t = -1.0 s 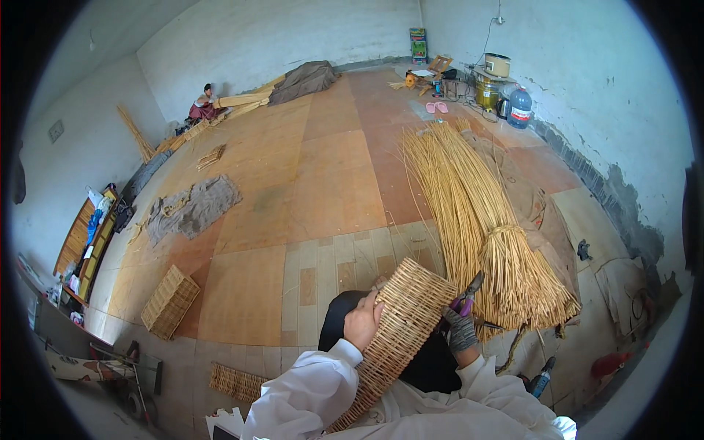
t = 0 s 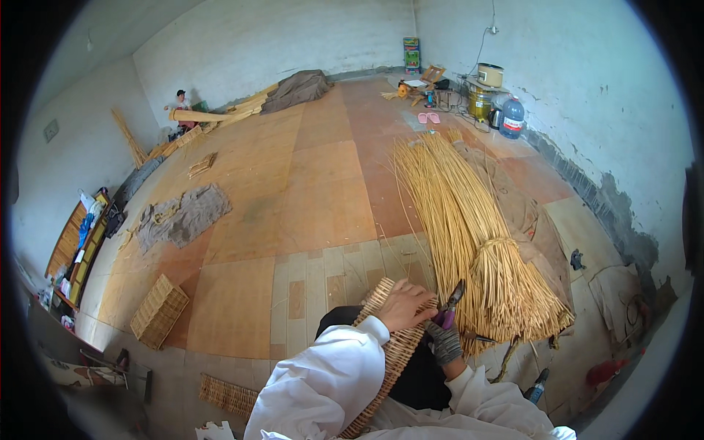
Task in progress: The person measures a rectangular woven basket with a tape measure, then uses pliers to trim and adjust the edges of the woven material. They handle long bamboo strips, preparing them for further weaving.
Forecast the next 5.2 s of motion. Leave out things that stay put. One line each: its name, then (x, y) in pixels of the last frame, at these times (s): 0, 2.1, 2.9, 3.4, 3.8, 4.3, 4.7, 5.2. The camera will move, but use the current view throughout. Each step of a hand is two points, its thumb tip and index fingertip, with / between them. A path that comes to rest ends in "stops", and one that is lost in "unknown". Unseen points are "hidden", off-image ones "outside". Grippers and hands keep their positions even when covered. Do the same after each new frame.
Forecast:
purple-handled cutting pliers: (450, 307) (438, 342) (425, 349) (425, 350) (426, 350) (426, 351) (427, 351) (435, 341)
left hand: (433, 313)/(433, 294) (420, 319)/(419, 293) stops
right hand: (425, 321)/(434, 313) (422, 353)/(436, 343) (414, 359)/(427, 345) (415, 359)/(427, 344) (415, 359)/(428, 345) (415, 359)/(428, 345) (414, 359)/(428, 344) (420, 355)/(435, 339)

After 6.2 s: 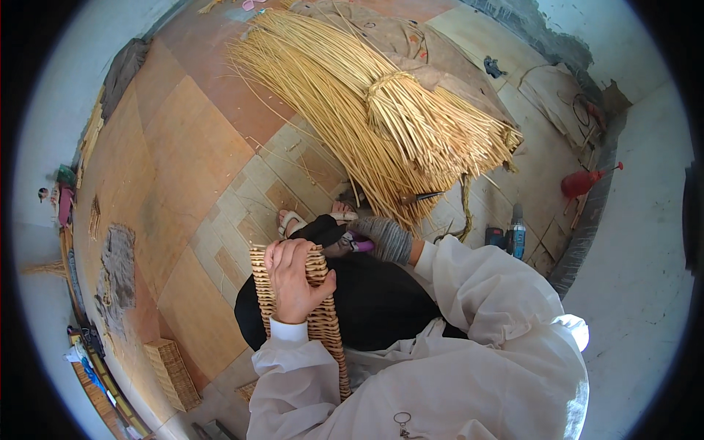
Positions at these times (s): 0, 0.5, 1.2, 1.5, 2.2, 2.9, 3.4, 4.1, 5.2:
rectangular woven wicker panel: (309, 319) (310, 319) (311, 317) (327, 335) (314, 323) (288, 318) (269, 334) (261, 325) (286, 328)
purple-handled cutting pliers: (350, 244) (350, 250) (356, 259) (396, 237) (384, 230) (362, 291) (389, 252) (380, 264) (373, 273)
left hand: (329, 273)/(311, 246) (331, 273)/(312, 247) (333, 272)/(315, 245) (398, 314)/(391, 273) (305, 302)/(289, 296) (294, 289)/(280, 280) (365, 273)/(358, 255) (360, 279)/(351, 268) (350, 292)/(333, 276)
right hand: (352, 241)/(346, 228) (354, 253)/(352, 234) (365, 274)/(375, 254) (389, 256)/(393, 243) (362, 269)/(358, 249) (358, 302)/(350, 283) (377, 269)/(370, 244) (371, 283)/(366, 265) (388, 276)/(380, 253)

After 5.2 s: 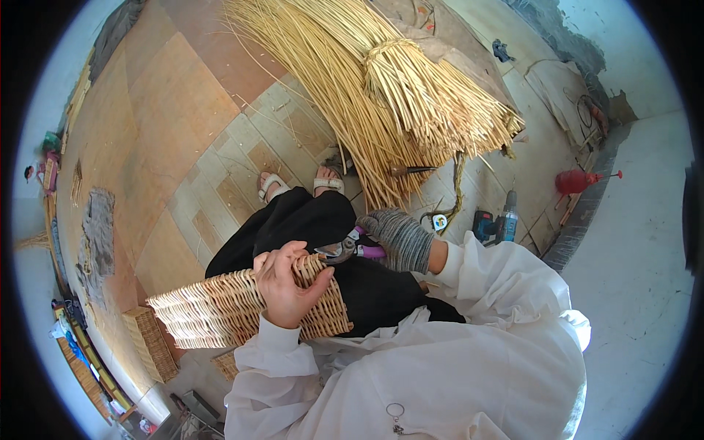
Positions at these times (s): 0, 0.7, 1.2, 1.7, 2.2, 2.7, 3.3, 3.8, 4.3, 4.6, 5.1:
rectangular woven wicker panel: (249, 307) (247, 318) (226, 291) (190, 357) (272, 380) (268, 360) (272, 361) (294, 364) (308, 368) (299, 361) (262, 352)
purple-handled cutting pliers: (352, 247) (393, 228) (361, 211) (392, 263) (356, 306) (326, 268) (327, 278) (318, 302) (314, 294) (325, 299) (350, 218)
left hand: (323, 269)/(305, 249) (336, 284)/(272, 235) (184, 329)/(180, 315) (140, 366)/(142, 356) (231, 382)/(234, 374) (229, 355)/(232, 349) (234, 355)/(234, 348) (251, 355)/(248, 352) (263, 357)/(261, 351) (274, 351)/(268, 345) (223, 337)/(227, 320)
right hand: (369, 252)/(361, 225) (384, 246)/(389, 226) (351, 240)/(350, 232) (389, 281)/(377, 248) (366, 324)/(350, 284) (345, 281)/(340, 261) (331, 291)/(338, 268) (325, 311)/(322, 284) (314, 316)/(304, 280) (319, 318)/(317, 292) (340, 246)/(346, 245)

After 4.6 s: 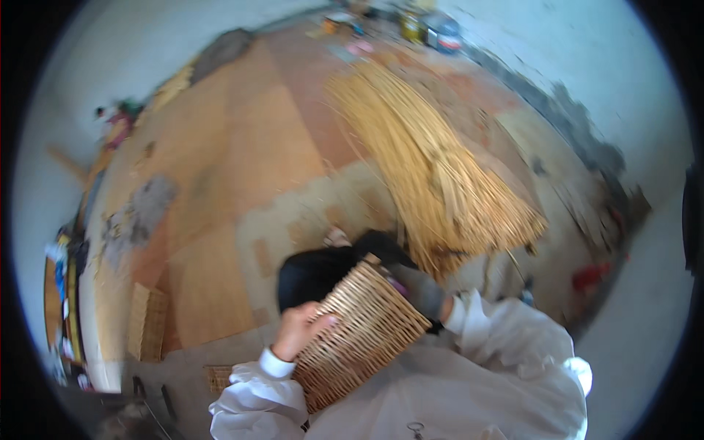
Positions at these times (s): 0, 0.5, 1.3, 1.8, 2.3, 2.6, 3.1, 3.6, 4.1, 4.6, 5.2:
rectangular woven wicker panel: (350, 335) (331, 309) (363, 283) (357, 286) (352, 279) (351, 281) (354, 280) (355, 278) (349, 280) stops
purple-handled cutting pliers: (394, 283) (420, 240) (421, 233) (418, 249) (403, 251) (400, 252) (404, 247) (401, 245) (408, 253) (398, 261) (410, 256)
left hand: (335, 319)/(328, 317) (316, 277)/(313, 278) (398, 250)/(393, 222) (393, 242)/(391, 222) (383, 235)/(377, 218) (383, 232)/(378, 218) (385, 233)/(379, 217) (384, 235)/(379, 216) (378, 249)/(375, 223) (381, 260)/(375, 239) (382, 262)/(375, 241)
right hand: (385, 295)/(389, 278) (409, 258)/(411, 260) (404, 257)/(404, 246) (389, 266)/(395, 255) (376, 262)/(385, 245) (377, 262)/(385, 248) (380, 260)/(388, 245) (377, 260)/(382, 241) (409, 260)/(413, 245) (406, 264)/(401, 248) (400, 263)/(398, 248)

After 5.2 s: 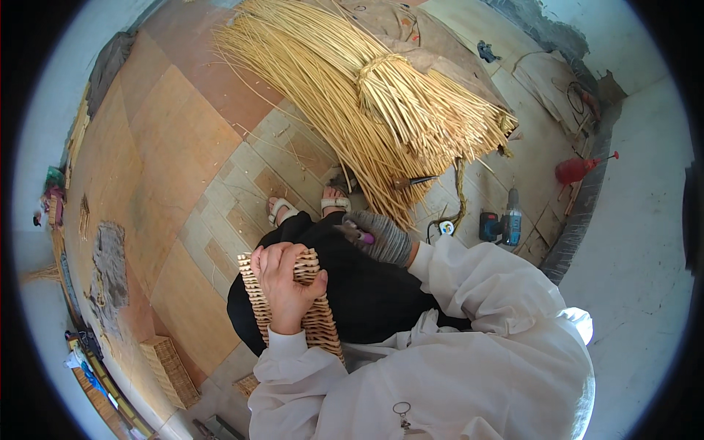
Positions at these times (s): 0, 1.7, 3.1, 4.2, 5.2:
rectangular woven wicker panel: (301, 319) (311, 344) (308, 315) (332, 322) (284, 324)
purple-handled cutting pliers: (357, 234) (341, 300) (361, 249) (467, 250) (467, 251)
left hand: (324, 272)/(303, 252) (321, 336)/(297, 327) (332, 274)/(314, 243) (373, 295)/(375, 266) (214, 397)/(201, 391)
right hand: (349, 249)/(340, 228) (334, 324)/(320, 310) (362, 260)/(362, 244) (449, 259)/(458, 255) (368, 287)/(353, 261)

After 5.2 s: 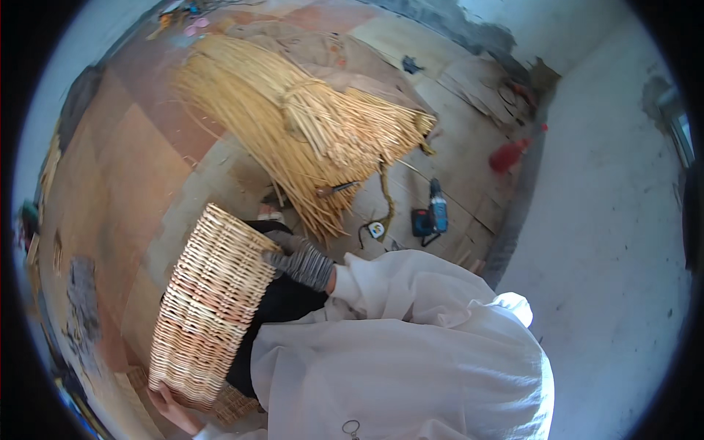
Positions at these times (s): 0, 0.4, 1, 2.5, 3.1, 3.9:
rectangular woven wicker panel: (209, 308) (233, 320) (233, 305) (206, 320) stops
loose gray striped work glove: (274, 199) (274, 199) (273, 193) (183, 344) (192, 374) (170, 347)
left hand: (158, 385)/(150, 382) (170, 366)/(163, 369) (198, 323)/(172, 315) (195, 350)/(171, 336) (217, 348)/(208, 339) (190, 341)/(191, 334)
right hand: (262, 261)/(257, 245) (339, 280)/(340, 273) (286, 214)/(283, 210) (217, 308)/(207, 298) (205, 351)/(190, 329) (195, 319)/(193, 317)

